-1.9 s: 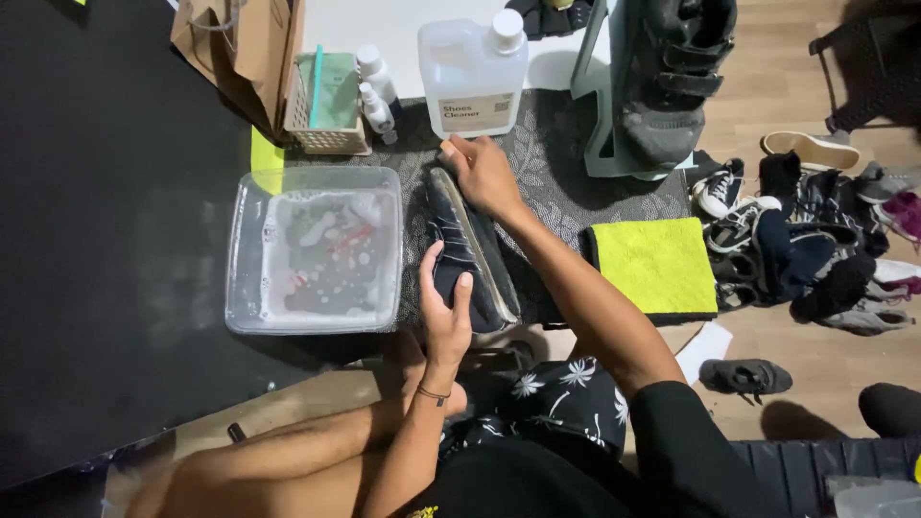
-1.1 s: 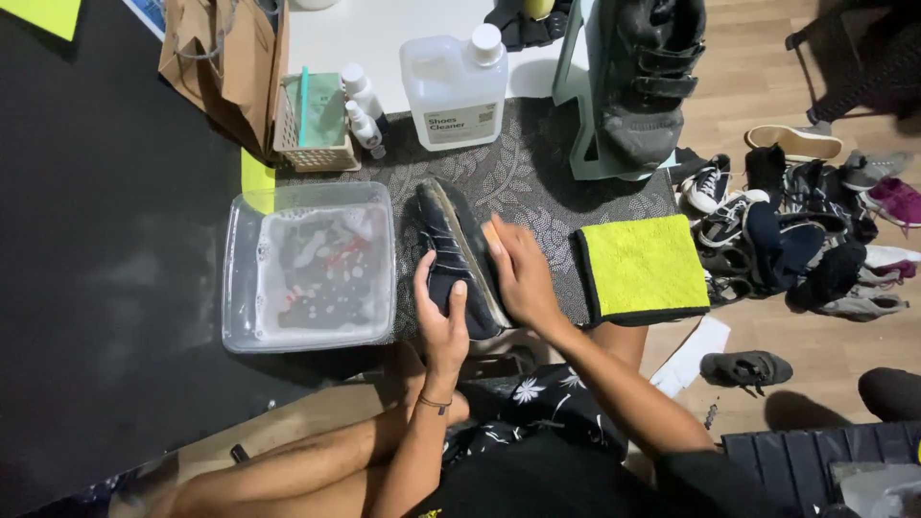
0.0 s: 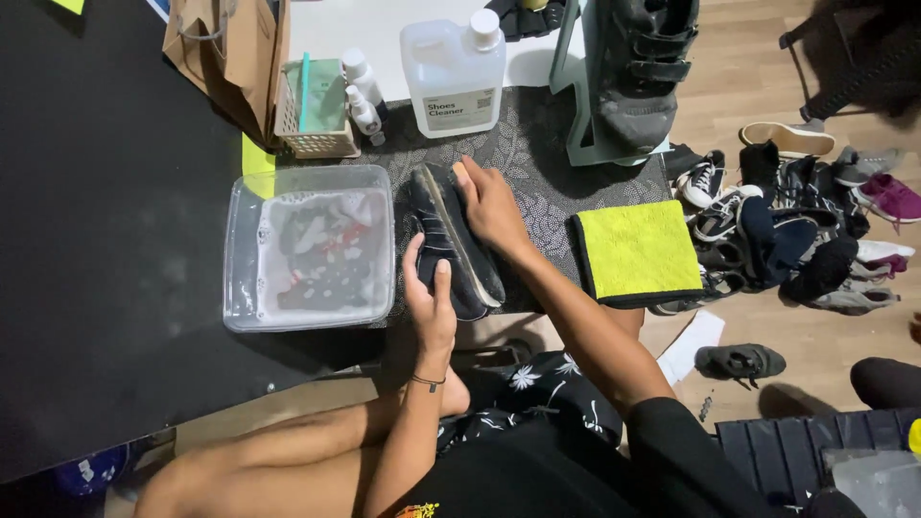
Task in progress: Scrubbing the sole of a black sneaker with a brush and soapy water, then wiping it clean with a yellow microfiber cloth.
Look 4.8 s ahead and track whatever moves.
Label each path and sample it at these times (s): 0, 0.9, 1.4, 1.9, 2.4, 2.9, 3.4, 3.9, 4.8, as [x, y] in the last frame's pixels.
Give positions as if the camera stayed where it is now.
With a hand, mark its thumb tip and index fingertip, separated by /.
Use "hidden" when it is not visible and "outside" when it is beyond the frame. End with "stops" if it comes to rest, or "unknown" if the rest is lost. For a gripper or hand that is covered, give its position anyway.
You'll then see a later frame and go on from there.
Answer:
wooden scrub brush: [466, 184] [460, 175] [506, 279] [466, 191] [484, 246] [485, 255] [461, 192] [479, 218] [437, 174]
right hand: [462, 178]/[462, 159] [455, 168]/[454, 150] [505, 289]/[500, 250] [463, 188]/[463, 163] [486, 249]/[477, 214] [484, 260]/[476, 223] [458, 194]/[454, 166] [476, 222]/[471, 188] [433, 174]/[429, 142]

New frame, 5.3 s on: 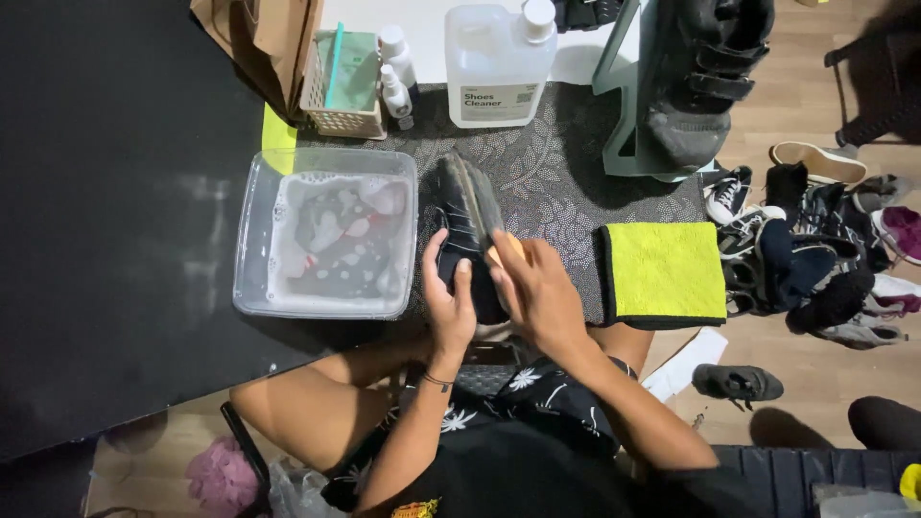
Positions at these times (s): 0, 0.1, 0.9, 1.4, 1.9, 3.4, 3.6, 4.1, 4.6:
black sneaker with white stripes: [471, 235] [473, 232] [490, 233] [487, 228] [484, 227] [491, 233] stops
wooden scrub brush: [505, 259] [517, 262] [550, 260] [529, 238] [508, 190] [490, 136] [495, 152] [537, 279] [496, 164]
left hand: [466, 261]/[445, 231] [475, 262]/[452, 227] [511, 241]/[457, 190] [505, 241]/[471, 187] [502, 243]/[469, 188] stops
right hand: [497, 276]/[494, 233] [509, 283]/[510, 236] [547, 248]/[545, 212] [509, 252]/[519, 205] [492, 198]/[502, 155] [474, 140]/[476, 109] [484, 160]/[485, 121] [516, 291]/[521, 243] [483, 170]/[484, 131]

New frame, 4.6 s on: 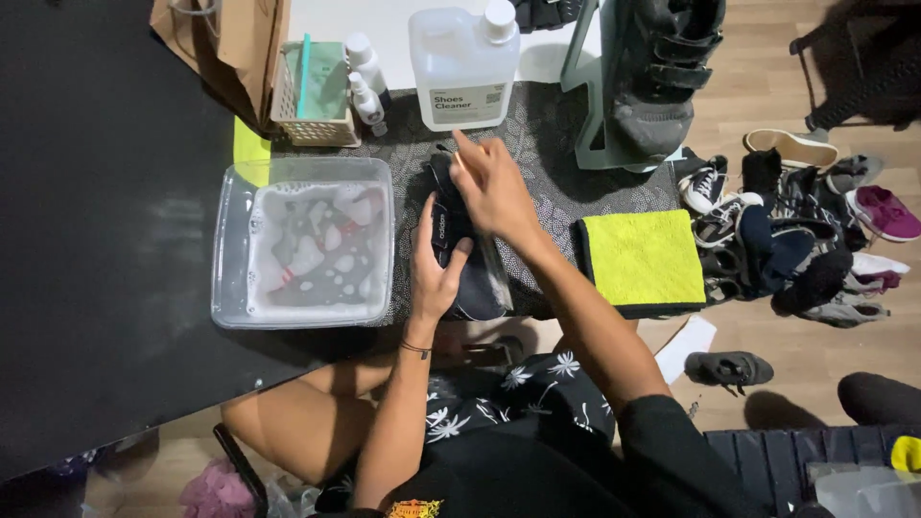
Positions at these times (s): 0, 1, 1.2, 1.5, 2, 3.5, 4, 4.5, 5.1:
black sneaker with white stripes: [465, 236] [459, 228] [459, 232] [464, 237] [462, 230] [470, 236] [468, 242] [476, 229] [485, 222]
wooden scrub brush: [466, 167] [494, 239] [474, 191] [451, 141] [500, 246] [522, 295] [541, 286] [301, 243] [316, 230]
left hand: [473, 238]/[434, 194] [466, 237]/[431, 193] [466, 237]/[431, 194] [466, 238]/[431, 196] [467, 238]/[430, 197] [473, 232]/[431, 192] [454, 235]/[436, 183] [468, 242]/[437, 177] [436, 267]/[414, 212]
right hand: [453, 173]/[452, 135] [477, 250]/[476, 207] [461, 203]/[461, 166] [435, 150]/[428, 127] [485, 262]/[482, 214] [510, 291]/[512, 247] [552, 259]/[523, 235] [295, 261]/[281, 224] [319, 243]/[317, 220]

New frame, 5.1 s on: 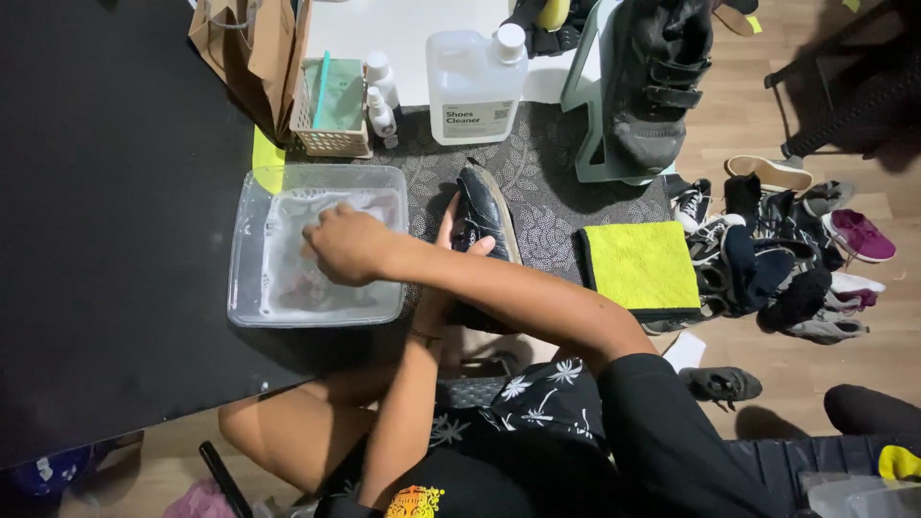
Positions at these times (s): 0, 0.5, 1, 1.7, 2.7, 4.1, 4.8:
black sneaker with white stripes: [485, 237] [486, 239] [482, 267] [487, 268] [485, 261] [490, 269] [477, 264]
wooden scrub brush: [322, 245] [358, 240] [446, 165] [467, 175] [503, 210] [462, 175] [522, 265]
left hand: [438, 280]/[416, 229] [480, 259]/[450, 214] [497, 259]/[447, 200] [496, 248]/[446, 195] [491, 242]/[446, 192] [497, 251]/[448, 198] [483, 244]/[434, 199]
right hand: [325, 257]/[323, 236] [360, 259]/[360, 232] [437, 177]/[439, 146] [464, 185]/[455, 162] [493, 227]/[491, 187] [459, 182]/[448, 159] [513, 288]/[508, 244]

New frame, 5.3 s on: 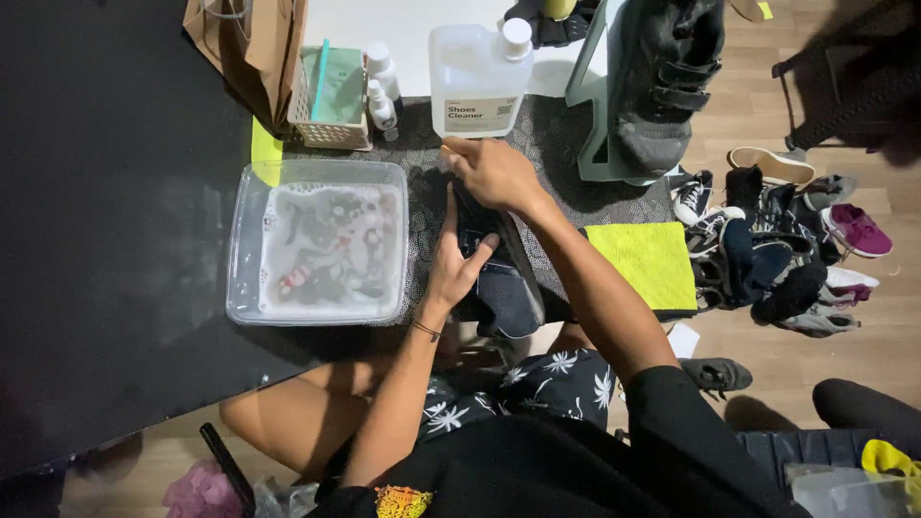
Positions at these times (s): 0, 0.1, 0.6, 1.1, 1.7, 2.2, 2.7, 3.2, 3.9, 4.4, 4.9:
wooden scrub brush: [459, 154] [456, 150] [537, 266] [482, 167] [524, 212] [535, 239] [462, 151] [550, 273] [460, 148] [543, 264] [481, 161]
left hand: [501, 241]/[456, 187] [498, 236]/[453, 187] [494, 229]/[444, 183] stops
right hand: [452, 163]/[442, 146] [453, 157]/[441, 140] [529, 286]/[528, 241] [477, 177]/[468, 146] [519, 227]/[510, 185] [522, 256]/[518, 216] [455, 158]/[444, 140] [540, 293]/[534, 253] [453, 158]/[442, 144] [530, 279]/[530, 238] [470, 173]/[461, 142]

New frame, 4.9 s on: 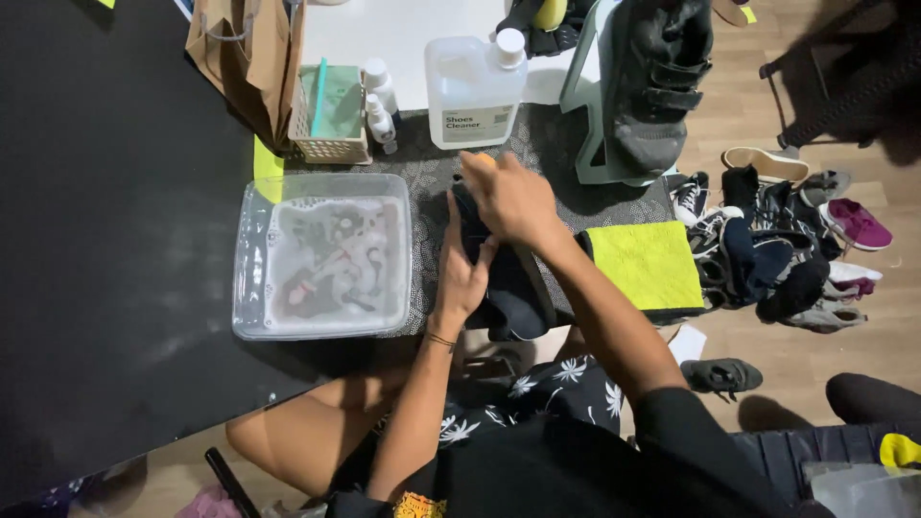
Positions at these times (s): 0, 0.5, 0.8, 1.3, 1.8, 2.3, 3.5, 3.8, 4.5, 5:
wooden scrub brush: [482, 171] [483, 169] [535, 236] [462, 165] [527, 222] [482, 172] [489, 169] [477, 158] [545, 248] [464, 163]
right hand: [472, 183]/[461, 154] [475, 186]/[461, 158] [523, 256]/[519, 216] [451, 175]/[448, 172] [519, 242]/[506, 203] [475, 186]/[467, 164] [474, 182]/[470, 164] [467, 173]/[461, 156] [528, 262]/[524, 225] [454, 174]/[451, 167]

